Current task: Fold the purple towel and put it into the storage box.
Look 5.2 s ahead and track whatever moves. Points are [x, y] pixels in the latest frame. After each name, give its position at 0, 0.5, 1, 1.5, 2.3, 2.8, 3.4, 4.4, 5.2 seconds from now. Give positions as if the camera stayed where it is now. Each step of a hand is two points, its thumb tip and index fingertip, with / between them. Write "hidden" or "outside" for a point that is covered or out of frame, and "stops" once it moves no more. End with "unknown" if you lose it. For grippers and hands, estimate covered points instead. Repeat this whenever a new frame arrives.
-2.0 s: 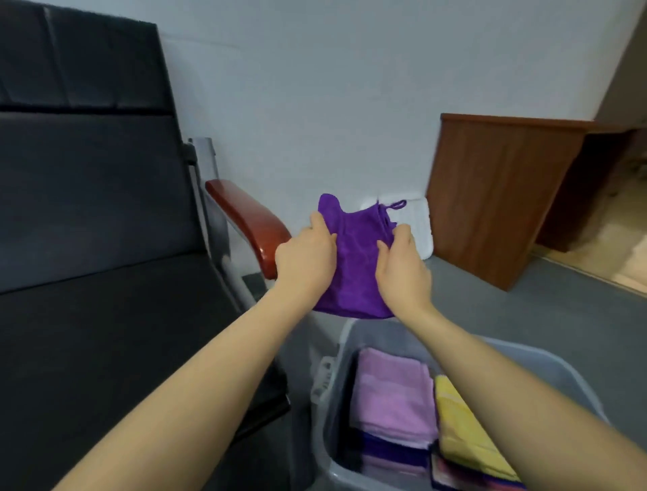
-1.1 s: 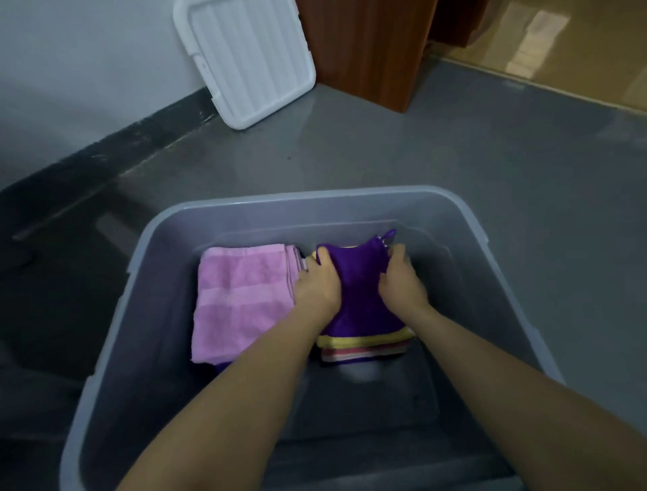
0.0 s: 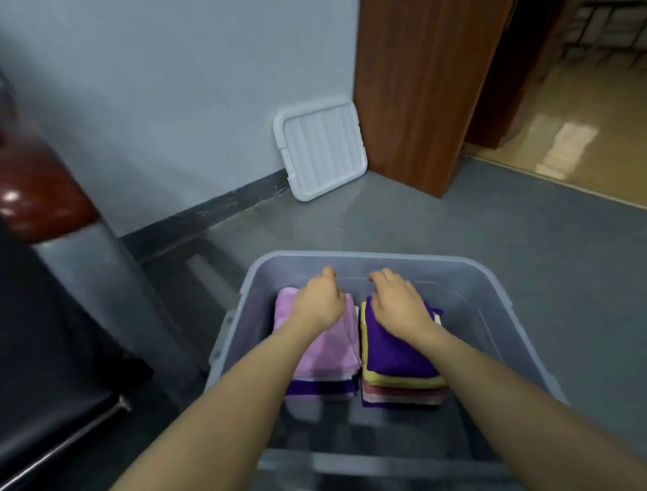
left hand: [338, 288]/[332, 278] [88, 160]/[93, 138] outside unknown
right hand: [378, 294]/[373, 282] [199, 169]/[193, 161] outside unknown

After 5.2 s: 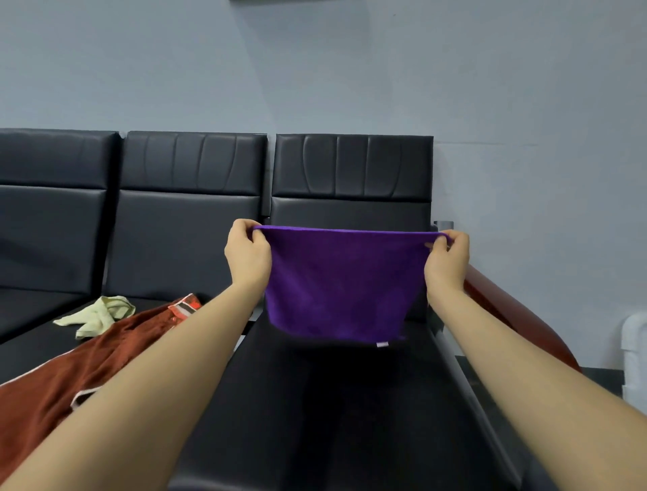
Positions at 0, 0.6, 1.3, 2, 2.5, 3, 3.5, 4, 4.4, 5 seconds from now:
purple towel: [344, 284] [340, 380] [333, 397] [331, 404] [324, 405] [350, 407] [361, 405] [356, 404] [353, 404] [345, 410]
left hand: [252, 233]/[261, 229] [249, 310]/[253, 323] [255, 351]/[250, 354] [260, 386]/[245, 379] [278, 352]/[281, 333] [334, 341]/[327, 330] [349, 380]/[333, 365] [353, 400]/[343, 373] [367, 438]/[358, 416] [317, 385]/[297, 373]
right hand: [444, 238]/[438, 234] [431, 321]/[424, 324] [406, 350]/[408, 349] [333, 393]/[332, 371] [306, 397]/[312, 372] [361, 378]/[357, 372] [381, 370]/[383, 383] [382, 380]/[382, 350] [374, 383]/[391, 374] [364, 383]/[384, 382]

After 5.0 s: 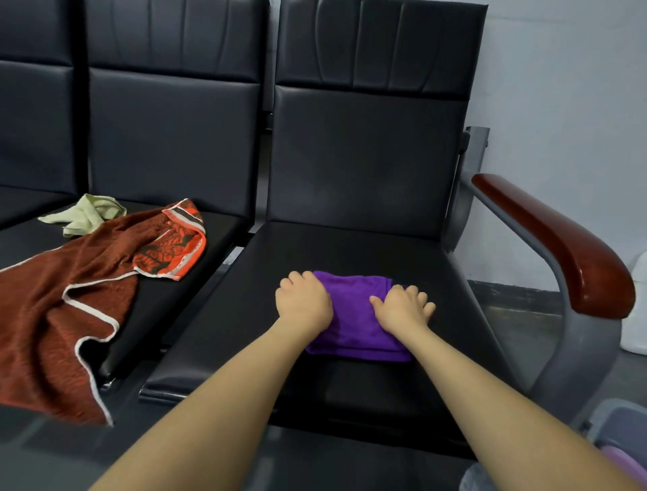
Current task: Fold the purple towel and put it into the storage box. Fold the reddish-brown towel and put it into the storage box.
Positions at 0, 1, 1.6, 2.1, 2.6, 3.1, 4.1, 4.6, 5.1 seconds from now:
purple towel: [354, 316] [471, 234] outside outside outside outside outside outside hidden
left hand: [325, 291]/[303, 279] [427, 194]/[412, 200] outside outside outside/[639, 477] outside outside [436, 218]/[432, 226] [213, 237]/[214, 243]
right hand: [374, 292]/[394, 293] [528, 191]/[538, 187] outside outside outside outside outside [506, 230]/[500, 247] [265, 231]/[267, 240]

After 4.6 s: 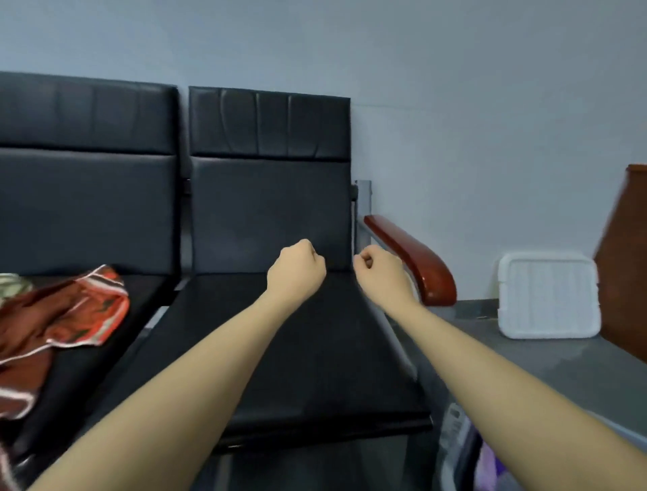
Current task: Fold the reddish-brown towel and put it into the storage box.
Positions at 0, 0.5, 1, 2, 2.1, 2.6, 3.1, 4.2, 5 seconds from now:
reddish-brown towel: [45, 326] [45, 326] outside [162, 303] [196, 303] [225, 313] [210, 309] [230, 258] [270, 212]
left hand: [313, 252]/[313, 259] [128, 295]/[129, 301] [18, 359]/outside [226, 301]/[222, 295] [255, 310]/[253, 316] [205, 320]/[187, 314] [196, 293]/[195, 289] [174, 184]/[175, 161] [165, 132]/[183, 125]
right hand: [359, 254]/[359, 266] [180, 283]/[183, 291] [71, 347]/[70, 322] [261, 283]/[240, 271] [285, 292]/[265, 279] [266, 309]/[287, 322] [266, 313]/[287, 314] [324, 168]/[315, 188] [369, 144]/[366, 162]

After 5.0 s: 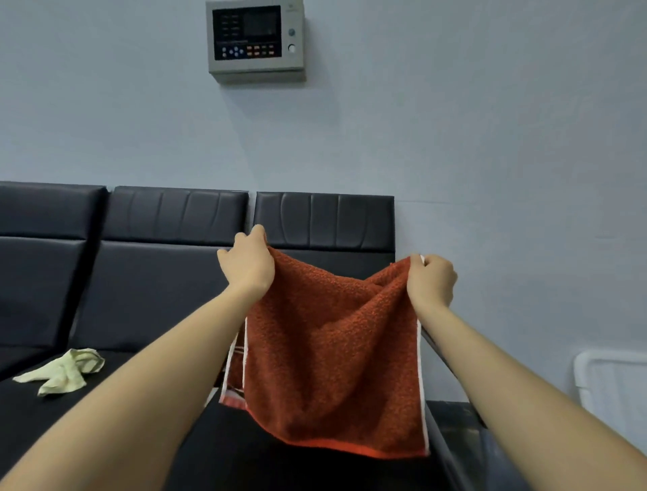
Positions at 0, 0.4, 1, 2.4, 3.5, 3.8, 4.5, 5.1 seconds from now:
reddish-brown towel: [334, 356] [347, 360] [336, 359] [325, 337] [315, 422] [315, 427] [313, 421] [309, 433]
left hand: [247, 250]/[261, 243] [255, 243]/[256, 242] [246, 276]/[252, 273] [257, 278]/[262, 272] [244, 375]/[242, 375] [242, 378]/[238, 383] [249, 399]/[224, 387] [240, 409]/[226, 408]
right hand: [420, 255]/[418, 275] [445, 253]/[437, 263] [431, 272]/[422, 265] [404, 279]/[402, 282] [378, 360]/[378, 364] [382, 375]/[378, 380] [315, 398]/[312, 383] [301, 429]/[301, 411]

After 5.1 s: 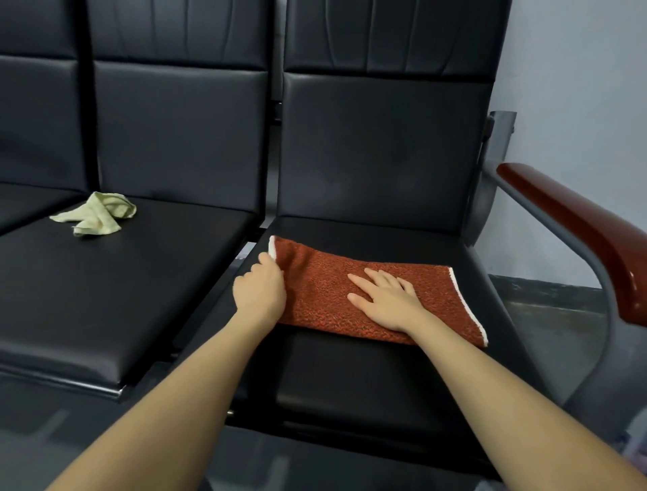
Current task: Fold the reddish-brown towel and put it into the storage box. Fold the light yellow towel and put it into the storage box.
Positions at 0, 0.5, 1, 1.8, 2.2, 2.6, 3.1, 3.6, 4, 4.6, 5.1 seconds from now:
reddish-brown towel: [359, 297] [346, 310] [392, 308] [400, 310] [396, 309] [393, 302] [498, 233] outside outside outside outside
left hand: [280, 266]/[263, 264] [329, 232]/[333, 229] [386, 277]/[383, 280] [385, 291]/[353, 268] [382, 292]/[351, 269] [378, 284]/[352, 262] [473, 216]/[446, 176] outside outside outside outside
right hand: [350, 293]/[349, 274] [328, 281]/[330, 266] [417, 278]/[428, 301] [441, 287]/[465, 291] [416, 293]/[447, 304] [421, 283]/[434, 287] [553, 214]/[563, 217] outside outside outside outside

